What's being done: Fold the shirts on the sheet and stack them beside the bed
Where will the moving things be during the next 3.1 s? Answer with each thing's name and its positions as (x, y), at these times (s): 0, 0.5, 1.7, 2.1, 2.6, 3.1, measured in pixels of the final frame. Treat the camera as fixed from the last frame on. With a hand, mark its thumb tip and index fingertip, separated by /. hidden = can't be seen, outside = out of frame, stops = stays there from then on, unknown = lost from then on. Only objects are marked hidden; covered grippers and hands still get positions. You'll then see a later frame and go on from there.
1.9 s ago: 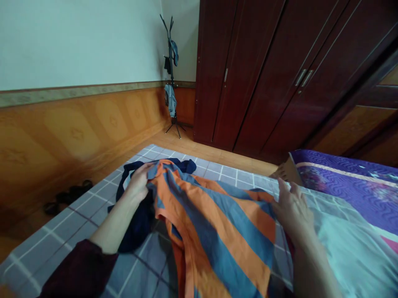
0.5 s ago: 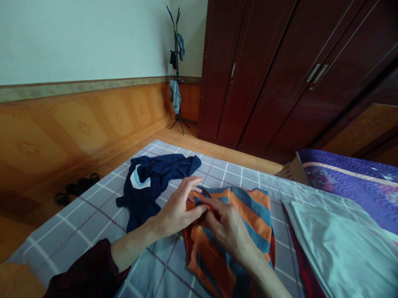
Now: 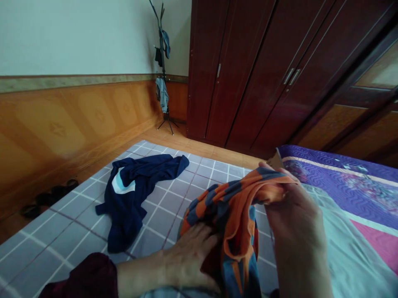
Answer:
orange and blue striped shirt: (233, 211) (247, 206) (268, 224) (238, 203) (214, 216) (211, 213)
navy shirt with light patch: (132, 189) (134, 183) (127, 201) stops
left hand: (217, 284)/(220, 230) (174, 186)/(175, 172) unknown
right hand: (287, 177)/(283, 172) (340, 189)/(346, 176) (353, 207)/(362, 194) (324, 205)/(331, 179) (261, 191)/(257, 195) (263, 196)/(254, 195)

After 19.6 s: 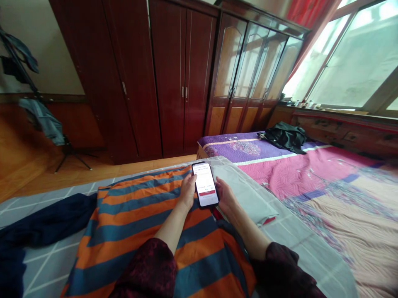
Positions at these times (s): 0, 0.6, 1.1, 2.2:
right hand: (214, 179)/(209, 181) (216, 182)/(211, 182) (213, 183)/(208, 183) (213, 190)/(211, 183)

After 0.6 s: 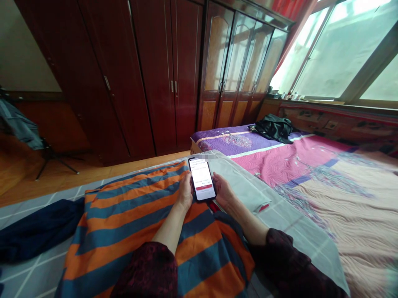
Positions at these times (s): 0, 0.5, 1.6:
right hand: (211, 175)/(207, 176) (208, 176)/(203, 177) (209, 184)/(206, 177)

